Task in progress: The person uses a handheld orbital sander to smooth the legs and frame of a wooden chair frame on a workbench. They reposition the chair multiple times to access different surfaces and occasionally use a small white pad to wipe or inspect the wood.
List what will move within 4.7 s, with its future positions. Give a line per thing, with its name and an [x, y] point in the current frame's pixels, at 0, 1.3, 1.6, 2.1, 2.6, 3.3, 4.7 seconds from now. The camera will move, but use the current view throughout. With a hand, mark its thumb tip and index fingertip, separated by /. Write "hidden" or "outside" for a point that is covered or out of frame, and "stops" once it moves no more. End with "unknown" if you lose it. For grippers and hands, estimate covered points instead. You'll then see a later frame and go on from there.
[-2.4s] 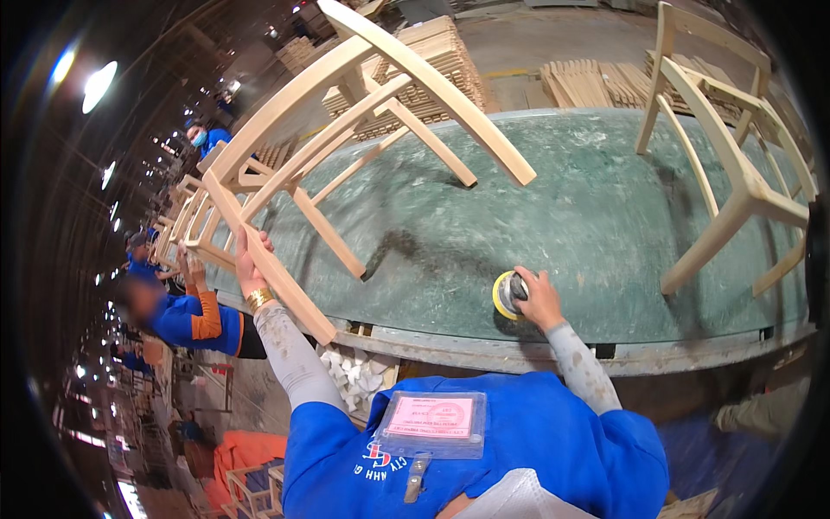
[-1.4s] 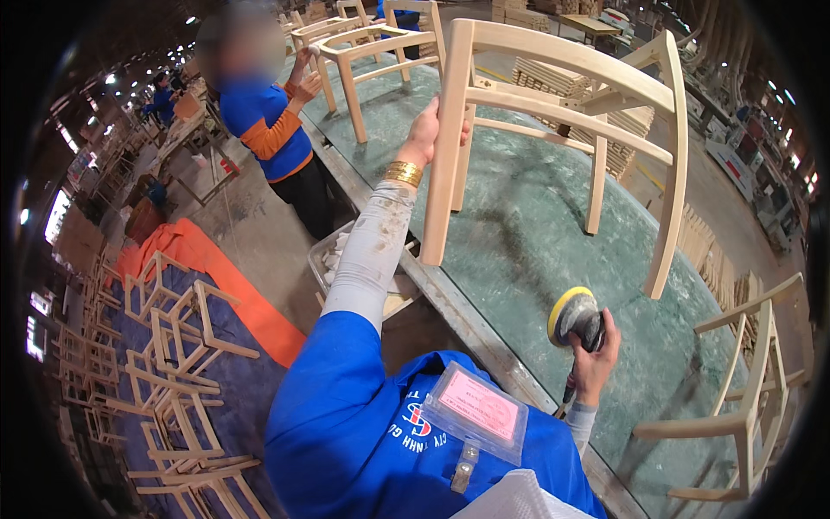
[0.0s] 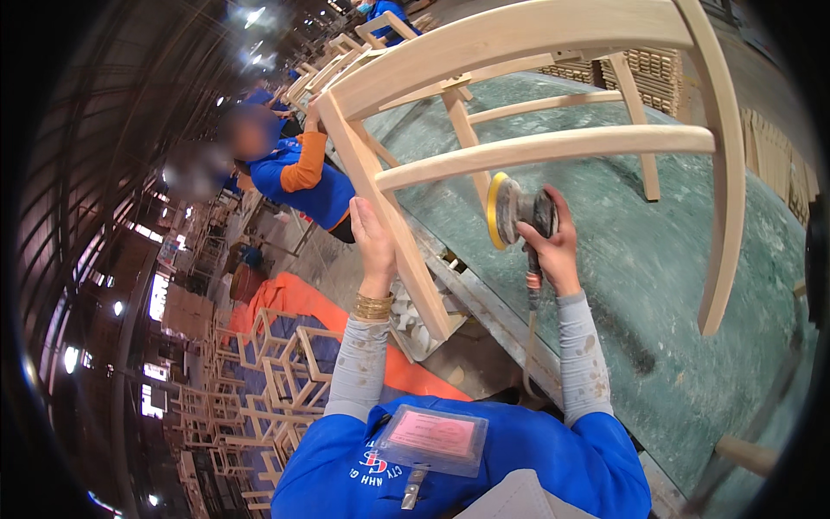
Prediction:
wooden chair frame: [532, 117] [544, 67] [552, 79] [563, 79] [543, 89] [531, 87] [534, 83]
orbital sander with yellow pad: [520, 211] [625, 351] [636, 357] [660, 376] [660, 376] [646, 357] [678, 369]
left hand: [356, 202]/[368, 191] [388, 166]/[383, 163] [391, 182]/[382, 173] [386, 172]/[381, 164] [371, 148]/[371, 139] [375, 150]/[376, 143] [377, 131]/[377, 126]
right hand: [519, 230]/[542, 191] [623, 356]/[642, 328] [620, 362]/[641, 335] [703, 266]/[689, 258] [666, 319]/[650, 314] [622, 358]/[643, 327] [649, 391]/[671, 367]

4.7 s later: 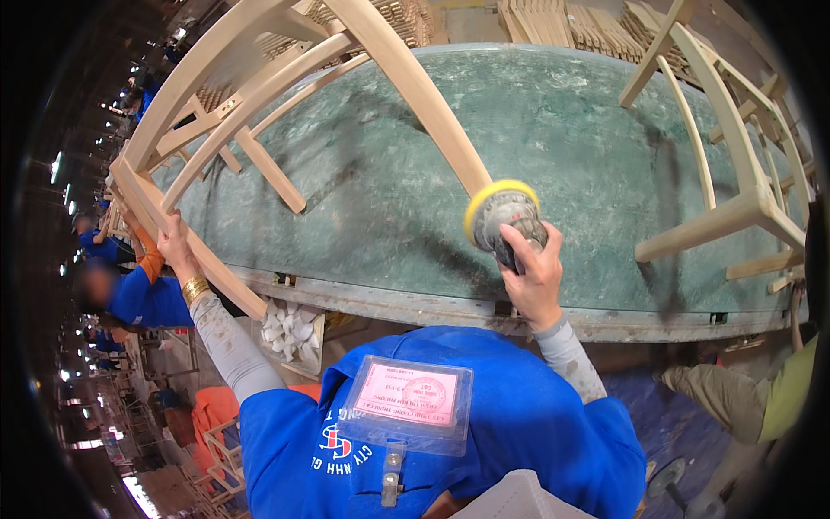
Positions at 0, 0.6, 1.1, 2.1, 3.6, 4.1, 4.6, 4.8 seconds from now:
wooden chair frame: [272, 91] [271, 94] [272, 92] [279, 85] [284, 77] [271, 82] [277, 86] [278, 82]
orbital sander with yellow pad: [504, 221] [500, 216] [493, 208] [503, 189] [516, 129] [410, 132] [401, 101] [351, 12]
left hand: [172, 212]/[171, 208] [174, 211]/[173, 206] [175, 211]/[174, 206] [174, 212]/[175, 207] [176, 199]/[176, 195] [177, 203]/[178, 198] [185, 209]/[184, 204] [191, 215]/[187, 209]
right hand: [509, 258]/[503, 225] [507, 254]/[497, 217] [506, 253]/[497, 213] [513, 223]/[521, 181] [529, 150]/[546, 108] [453, 162]/[421, 115] [453, 122]/[426, 64] [424, 36]/outside

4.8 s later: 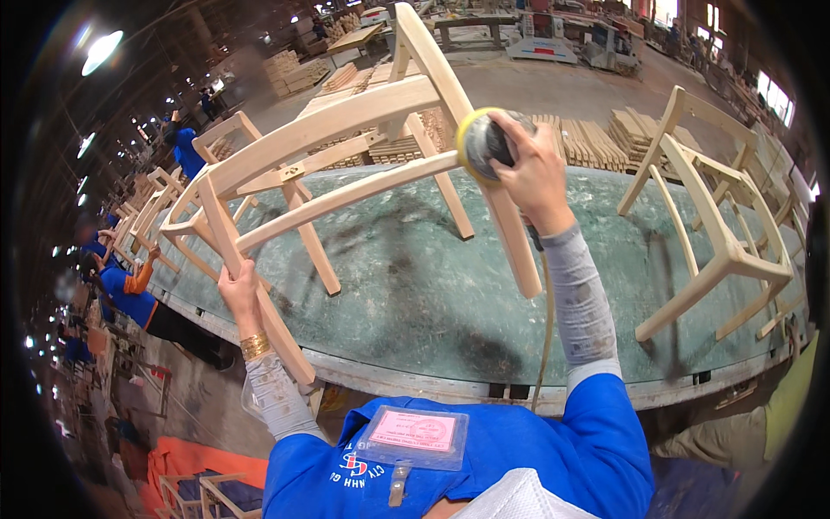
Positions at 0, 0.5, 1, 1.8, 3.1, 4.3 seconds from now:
wooden chair frame: [357, 169] [326, 186] [309, 187] [299, 185] [270, 210] [273, 205]
orbital sander with yellow pad: [493, 145] [558, 317] [533, 326] [541, 316] [184, 178] [185, 158]
left hand: [248, 260]/[243, 254] [229, 252]/[242, 246] [244, 246]/[255, 240] [240, 254]/[265, 246] [264, 264]/[282, 247] [272, 261]/[292, 246]
right hand: [502, 164]/[497, 115] [563, 317]/[578, 283] [490, 293]/[508, 270] [541, 317]/[564, 292] [215, 163]/[182, 142] [205, 147]/[177, 136]

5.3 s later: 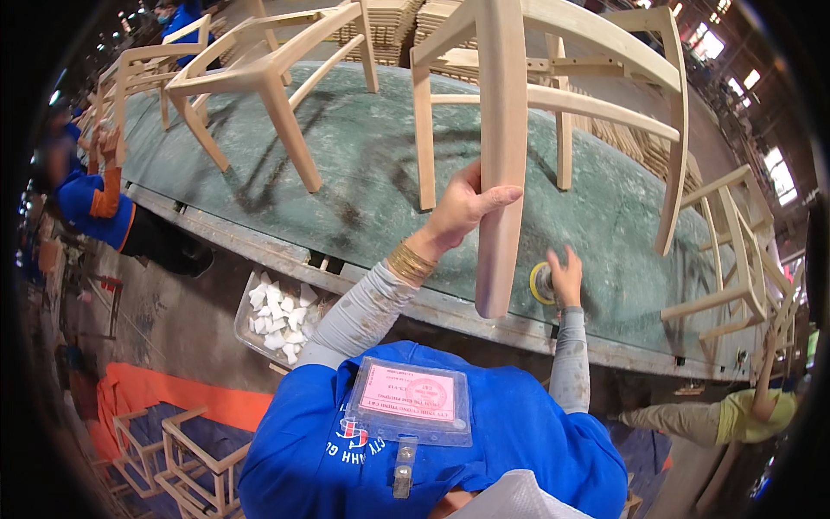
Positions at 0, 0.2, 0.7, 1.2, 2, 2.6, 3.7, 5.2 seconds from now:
wooden chair frame: [538, 91] [533, 94] [565, 89] [595, 81] [583, 90] [581, 96] [592, 101] [604, 96]
orbital sander with yellow pad: [546, 283] [546, 283] [546, 283] [546, 283] [537, 276] [534, 294] [657, 287] [658, 288]
left hand: [517, 188]/[517, 167] [469, 163]/[481, 150] [443, 165]/[442, 161] [440, 137]/[435, 138] [459, 123]/[444, 120] [457, 120]/[443, 119] [462, 123]/[450, 122] [468, 133]/[455, 129]
right hand: [543, 257]/[564, 240] [476, 274]/[505, 234] [518, 305]/[548, 290] [624, 273]/[630, 273] [531, 288]/[549, 259] [537, 300]/[548, 271] [649, 308]/[679, 284] [653, 302]/[680, 283]

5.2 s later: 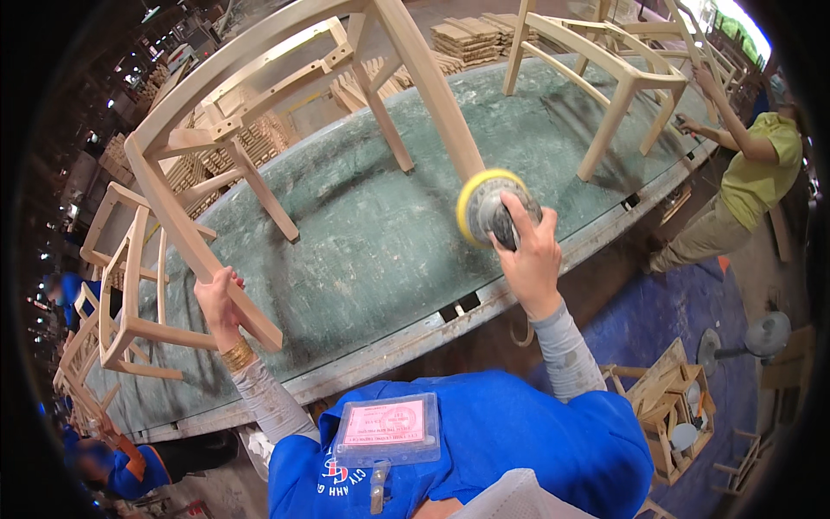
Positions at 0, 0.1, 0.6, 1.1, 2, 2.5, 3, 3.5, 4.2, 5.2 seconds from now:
wooden chair frame: [298, 104] [295, 106] [298, 105] [289, 118] [280, 120] [277, 125] [258, 134] [226, 143] [214, 154] [214, 155]
orbital sander with yellow pad: [497, 210] [490, 195] [470, 134] [417, 53] [423, 1] outside [400, 150] [318, 319] [272, 375] [173, 353]
left hand: [226, 266]/[222, 267] [226, 266]/[222, 267] [230, 265]/[226, 266] [238, 270]/[232, 267] [245, 271]/[238, 269] [246, 277]/[240, 273] [244, 264]/[239, 262] [217, 232]/[237, 220] [217, 209]/[234, 192] [227, 213]/[243, 202]
right hand: [498, 233]/[506, 191] [493, 221]/[502, 177] [476, 163]/[480, 110] [436, 71]/[434, 17] [438, 0]/outside outside [465, 156]/[462, 83] [386, 299]/[385, 250] [352, 356]/[352, 320] [270, 333]/[241, 296]

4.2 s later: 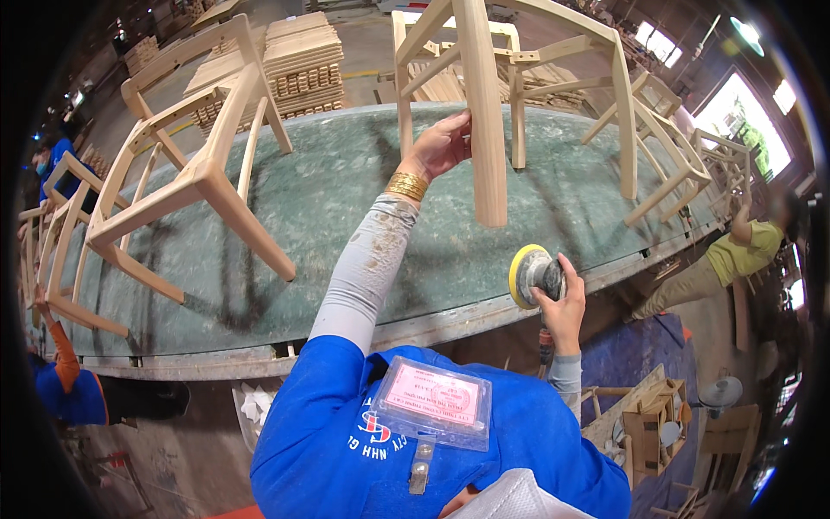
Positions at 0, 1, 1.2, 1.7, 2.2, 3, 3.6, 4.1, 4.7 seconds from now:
wooden chair frame: [506, 71] [501, 71] [498, 73] [491, 68] [470, 73] [535, 98] [557, 99] [571, 144] [583, 123]
orbital sander with yellow pad: [537, 278] [497, 210] [512, 295] [447, 294] [396, 248] [492, 235] stops
left hand: [465, 111]/[487, 110] [470, 121]/[494, 123] [468, 116]/[493, 119] [477, 121]/[497, 119] [508, 147]/[505, 128] [495, 221]/[475, 209] [506, 193]/[491, 181] [519, 229]/[510, 209] [538, 175]/[528, 157]
right hand: [535, 290]/[562, 254] [519, 242]/[540, 195] [528, 317]/[550, 276] [463, 310]/[468, 273] [454, 278]/[457, 252] [612, 192]/[616, 195] [600, 179]/[609, 181] [650, 174]/[651, 176] [598, 226]/[596, 222]

